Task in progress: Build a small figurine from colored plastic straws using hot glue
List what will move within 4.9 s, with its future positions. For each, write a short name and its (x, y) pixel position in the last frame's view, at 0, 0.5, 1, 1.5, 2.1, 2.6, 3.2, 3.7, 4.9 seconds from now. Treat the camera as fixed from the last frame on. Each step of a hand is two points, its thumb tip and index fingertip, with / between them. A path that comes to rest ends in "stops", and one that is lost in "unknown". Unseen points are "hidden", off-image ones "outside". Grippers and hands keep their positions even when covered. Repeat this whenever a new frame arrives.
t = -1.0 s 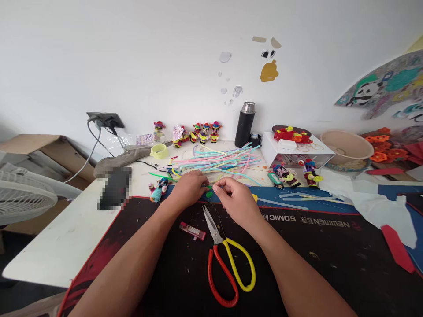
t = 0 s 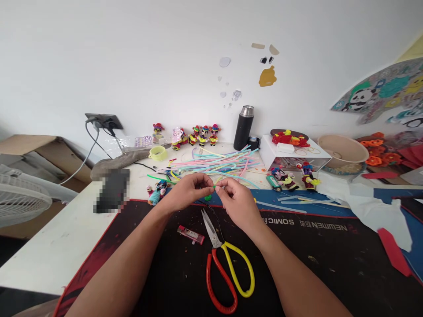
left hand: (218, 190)/(213, 190) (217, 187)/(213, 190) (216, 188)/(211, 189) (216, 187)/(211, 190) (216, 189)/(210, 189) (216, 191)/(211, 191) (211, 186)/(208, 189) (204, 189)/(203, 191) (206, 192)/(205, 193)

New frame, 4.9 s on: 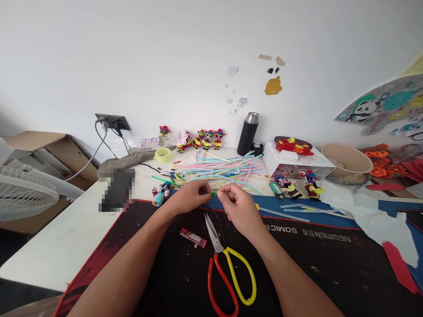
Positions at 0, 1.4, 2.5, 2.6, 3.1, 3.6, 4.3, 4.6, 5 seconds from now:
left hand: (210, 196)/(209, 197) (218, 195)/(219, 192) (214, 194)/(220, 192) (215, 195)/(221, 192) (216, 195)/(220, 194) (215, 194)/(220, 193) (217, 193)/(218, 194) (220, 193)/(214, 195) (219, 193)/(212, 196)

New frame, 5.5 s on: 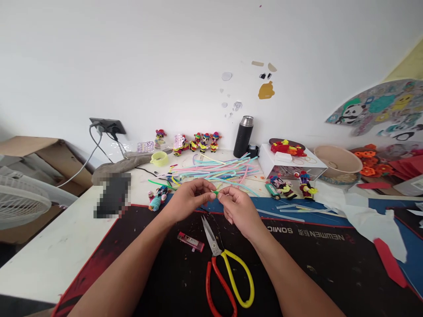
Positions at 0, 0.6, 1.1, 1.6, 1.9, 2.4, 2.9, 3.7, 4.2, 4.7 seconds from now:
small green plastic piece: (215, 193) (214, 196) (214, 195) (213, 193) (213, 195) (209, 199) (208, 203) stops
left hand: (217, 196)/(214, 193) (213, 198)/(217, 197) (211, 200)/(216, 198) (211, 187)/(207, 195) (214, 194)/(210, 198) (209, 198)/(206, 202) (204, 200)/(204, 203) (202, 193)/(200, 199) (196, 179)/(198, 180) (195, 182)/(197, 184)
right hand: (216, 192)/(219, 198) (214, 194)/(218, 200) (213, 196)/(217, 202) (216, 193)/(219, 197) (214, 195)/(217, 199) (215, 194)/(216, 199) (213, 195)/(215, 199) (213, 196)/(213, 200) (219, 186)/(221, 193) (229, 188)/(228, 194)

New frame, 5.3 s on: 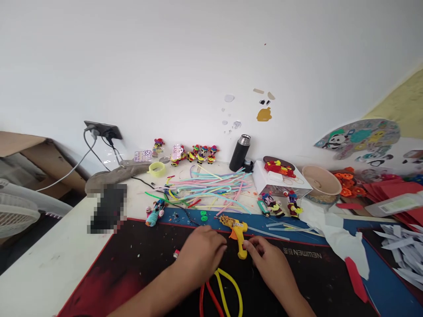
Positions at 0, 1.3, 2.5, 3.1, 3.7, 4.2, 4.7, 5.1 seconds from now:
yellow hot glue gun: (239, 232) (259, 234) (256, 241) (235, 228) (230, 225) (226, 227) stops
small green plastic piece: (204, 218) (204, 218) hidden (197, 207) (202, 209) (202, 212) stops
left hand: (222, 245)/(225, 248) (258, 296)/(268, 261) (203, 219)/(206, 221) (201, 206)/(199, 204) (203, 208)/(200, 207) stops
right hand: (243, 240)/(246, 249) (254, 236)/(249, 236) (245, 240)/(238, 242) (226, 226)/(221, 235) (221, 222)/(217, 234) (217, 227)/(216, 240) stops

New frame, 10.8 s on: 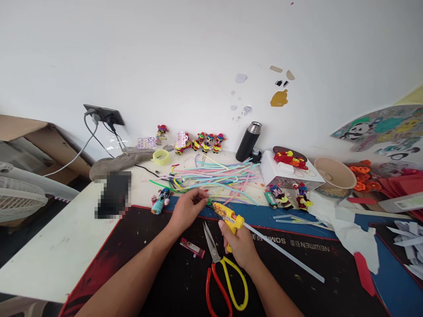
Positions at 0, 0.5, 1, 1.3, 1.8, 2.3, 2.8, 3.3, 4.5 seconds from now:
yellow hot glue gun: (230, 220) (231, 220) (231, 219) (230, 220) (241, 222) (251, 232) (248, 232) (254, 230) (254, 230)
small green plastic piece: (209, 203) (211, 203) (209, 202) (208, 201) (204, 194) (207, 197) (211, 198) (218, 214) (219, 218)
left hand: (208, 199)/(208, 198) (209, 201)/(209, 200) (208, 198)/(208, 198) (208, 198)/(207, 198) (205, 193)/(206, 190) (208, 196)/(208, 192) (212, 199)/(209, 195) (218, 215)/(216, 208) (220, 221)/(218, 224)
right hand: (218, 219)/(225, 237) (219, 219)/(225, 237) (221, 218)/(226, 237) (220, 219)/(224, 235) (232, 218)/(225, 228) (245, 221)/(235, 233) (249, 232)/(255, 246) (220, 221)/(220, 224) (220, 220)/(219, 222)

